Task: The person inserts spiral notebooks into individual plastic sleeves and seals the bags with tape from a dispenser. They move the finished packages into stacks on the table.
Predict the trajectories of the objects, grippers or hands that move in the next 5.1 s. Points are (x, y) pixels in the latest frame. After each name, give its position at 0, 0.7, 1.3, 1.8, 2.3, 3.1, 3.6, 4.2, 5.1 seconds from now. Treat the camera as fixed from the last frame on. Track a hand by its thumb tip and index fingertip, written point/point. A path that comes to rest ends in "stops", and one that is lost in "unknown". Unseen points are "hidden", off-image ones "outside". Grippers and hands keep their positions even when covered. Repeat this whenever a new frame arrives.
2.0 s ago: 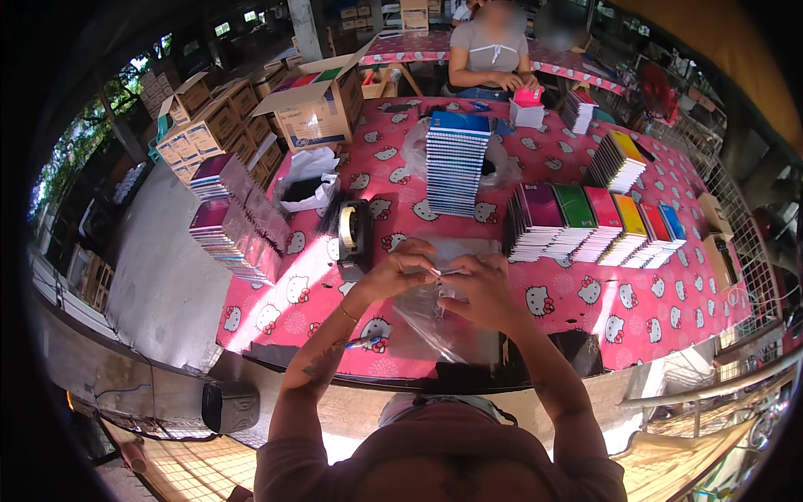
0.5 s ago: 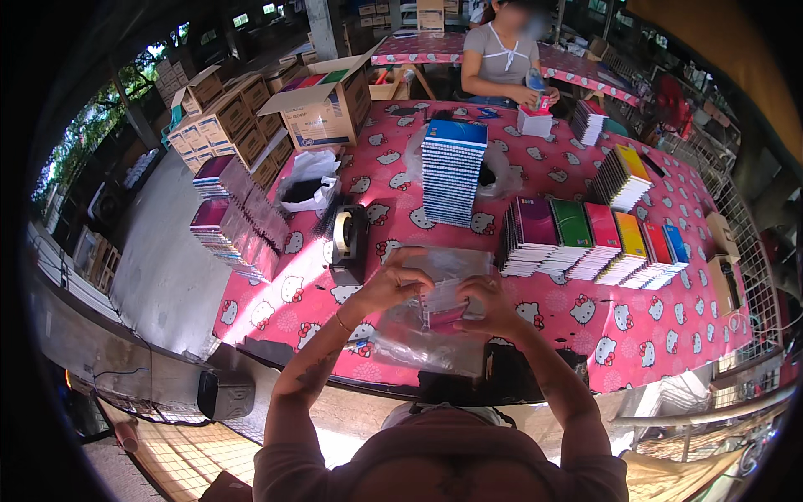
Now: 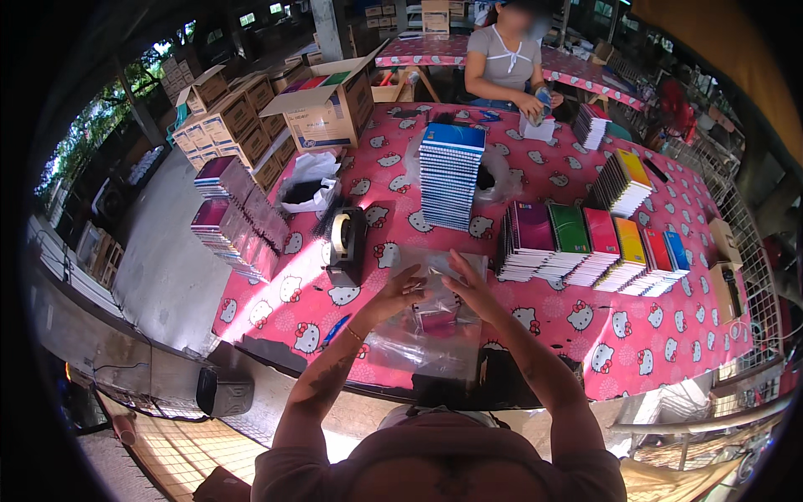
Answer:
plastic-wrapped notebook bundle: (437, 307) (438, 316) (437, 310) (440, 312) (429, 305) (445, 316) (438, 325) (443, 322) (443, 333)
left hand: (427, 288)/(428, 271) (427, 303)/(432, 289) (338, 265)/(336, 264) (363, 271)/(360, 274) (424, 283)/(422, 283) (425, 336)/(407, 302) (332, 263)/(326, 262) (325, 282)/(325, 283) (445, 310)/(450, 305)
right hand: (443, 284)/(440, 268) (443, 310)/(441, 294) (441, 302)/(442, 287) (447, 298)/(451, 268) (439, 294)/(449, 267) (449, 334)/(454, 302) (436, 322)/(439, 298) (420, 333)/(425, 310) (461, 348)/(453, 326)

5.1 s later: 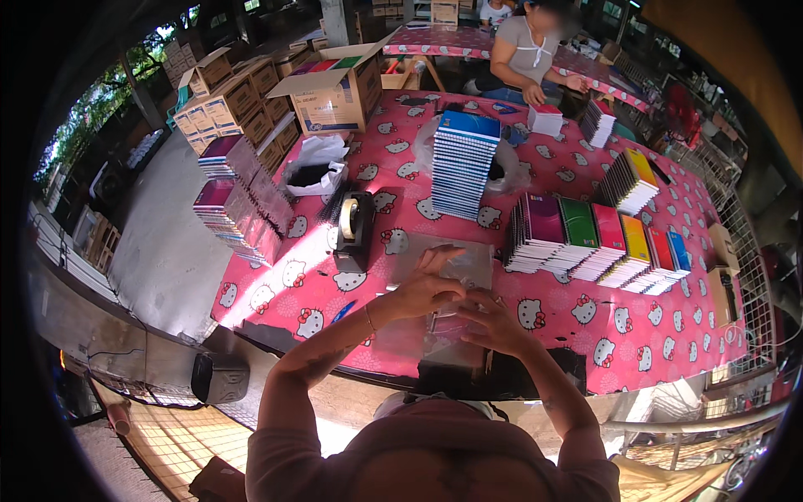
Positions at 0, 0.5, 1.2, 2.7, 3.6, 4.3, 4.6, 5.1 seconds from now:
plastic-wrapped notebook bundle: (452, 321) (445, 307) (454, 325) (454, 310) (418, 293) (206, 183) stops
left hand: (455, 298)/(461, 293) (439, 293)/(439, 274) (448, 314)/(452, 305) (396, 274)/(392, 270) (414, 309)/(397, 276) (316, 271)/(312, 262) (339, 312)/(336, 300) (402, 309)/(399, 296)
right hand: (469, 337)/(462, 315) (463, 295)/(459, 277) (460, 320)/(462, 307) (462, 304)/(471, 288) (476, 334)/(475, 323) (473, 335)/(474, 326) (468, 339)/(470, 326) (526, 322)/(534, 309)

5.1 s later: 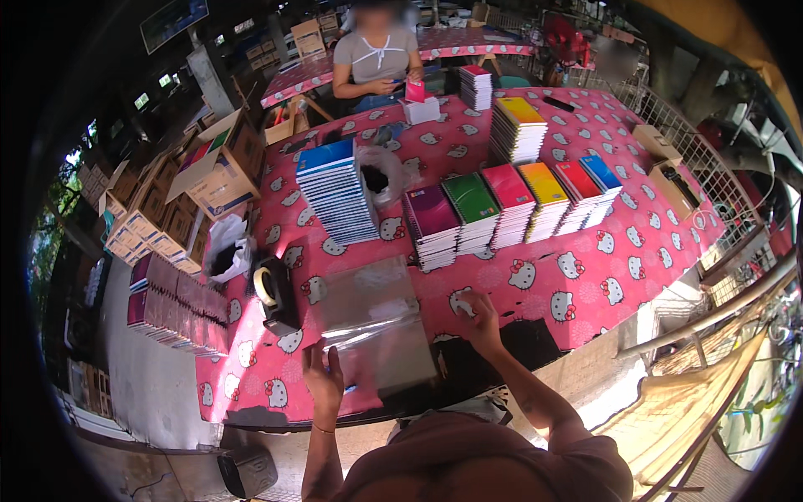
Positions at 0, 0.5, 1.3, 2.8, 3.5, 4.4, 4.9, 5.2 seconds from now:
green spiral notebook: hidden hidden hidden hidden (491, 194) (491, 194) (455, 193) (431, 198)
left hand: (337, 351)/(329, 341) (589, 208)/(589, 189) (520, 209)/(520, 193) (418, 223)/(414, 223) (537, 327)/(539, 315) (537, 328)/(547, 312) (454, 214)/(457, 203) (429, 206)/(426, 192)
right hand: (462, 314)/(463, 298) (616, 203)/(613, 187) (553, 213)/(547, 198) (459, 181)/(452, 163) (580, 244)/(581, 227) (567, 289)/(564, 285) (600, 270)/(603, 261) (600, 279)/(603, 271)

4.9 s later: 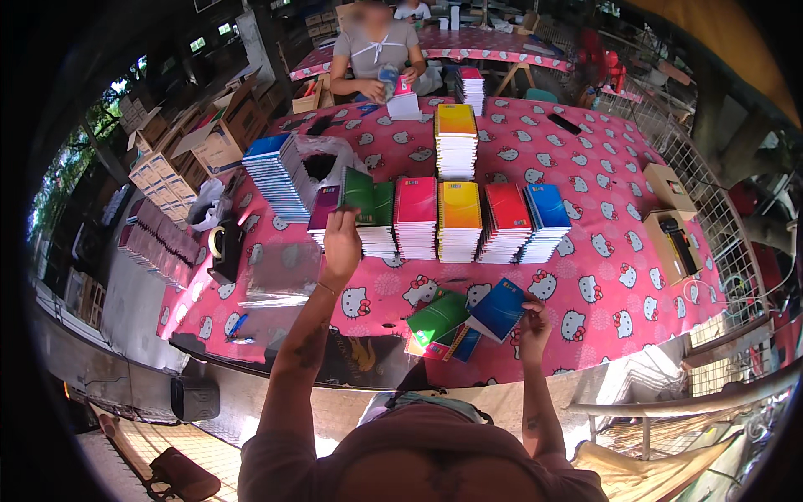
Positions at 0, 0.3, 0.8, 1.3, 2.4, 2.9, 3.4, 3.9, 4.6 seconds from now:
bunch of assorted spiral notebooks: (459, 324) (459, 325) (457, 324) (451, 331) (439, 332) (393, 337) (386, 356) (373, 360) (378, 346)
green spiral notebook: (358, 196) (345, 196) (377, 201) stops
left hand: (351, 215)/(355, 206) (337, 203)/(336, 190) (424, 228)/(425, 206) (480, 302)/(445, 305) (421, 323)/(404, 296) (366, 335)/(372, 311) (349, 364)/(358, 324) (320, 381)/(303, 350) (333, 372)/(331, 344)
right hand: (521, 315)/(523, 306) (518, 326)/(521, 318) (511, 321)/(513, 313) (484, 321)/(487, 309) (450, 321)/(465, 314) (400, 325)/(407, 313) (391, 366)/(395, 339) (384, 385)/(393, 339) (402, 372)/(394, 337)

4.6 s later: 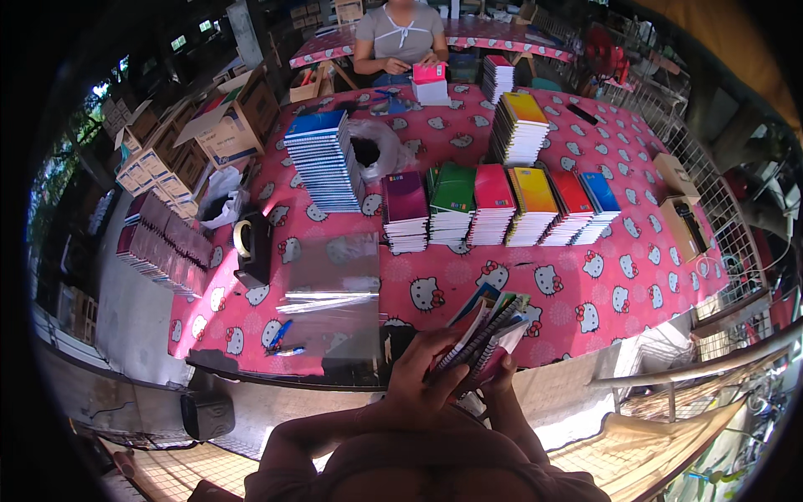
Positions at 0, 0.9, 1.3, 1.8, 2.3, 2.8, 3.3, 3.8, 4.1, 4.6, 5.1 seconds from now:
bunch of assorted spiral notebooks: (484, 336) (462, 340) (446, 323) (446, 321) (442, 327) (446, 329) (320, 294) stops
clear plastic sheet: (330, 299) (330, 299) (330, 299) (330, 299) (330, 299) (330, 299) (330, 299) (330, 299) (330, 299) (324, 315) (313, 305)
left hand: (464, 373)/(458, 343) (423, 352)/(433, 330) (440, 346)/(432, 304) (449, 344)/(428, 292) (441, 352)/(426, 308) (450, 351)/(439, 309) (311, 283)/(313, 290) (307, 287)/(305, 297) (297, 296)/(302, 300) (295, 348)/(291, 331) (291, 316)/(289, 307)
right hand: (504, 359)/(481, 326) (471, 327)/(455, 331) (459, 337)/(476, 290) (442, 338)/(468, 284) (435, 350)/(450, 309) (441, 351)/(449, 312) (364, 323)/(364, 282) (364, 294)/(371, 280) (358, 293)/(360, 293) (364, 355)/(366, 349) (349, 298)/(352, 292)

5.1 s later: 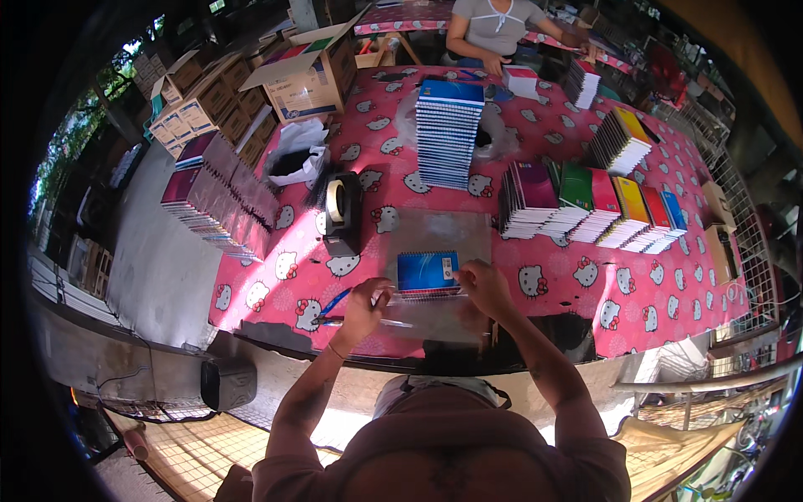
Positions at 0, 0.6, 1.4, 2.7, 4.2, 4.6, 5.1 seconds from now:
clear plastic sheet: (433, 282) (431, 268) (437, 260) (432, 275) (428, 274) (444, 279) (434, 278)
left hand: (392, 292)/(389, 281) (386, 257)/(387, 258) (424, 233)/(421, 227) (397, 288)/(394, 270) (435, 300)/(431, 283) (409, 283)/(408, 268) (328, 244)/(329, 242)
right hand: (460, 278)/(462, 271) (413, 317)/(415, 289) (415, 317)/(414, 289) (442, 298)/(440, 275) (423, 274)/(427, 258) (463, 232)/(458, 247) (442, 283)/(438, 264)

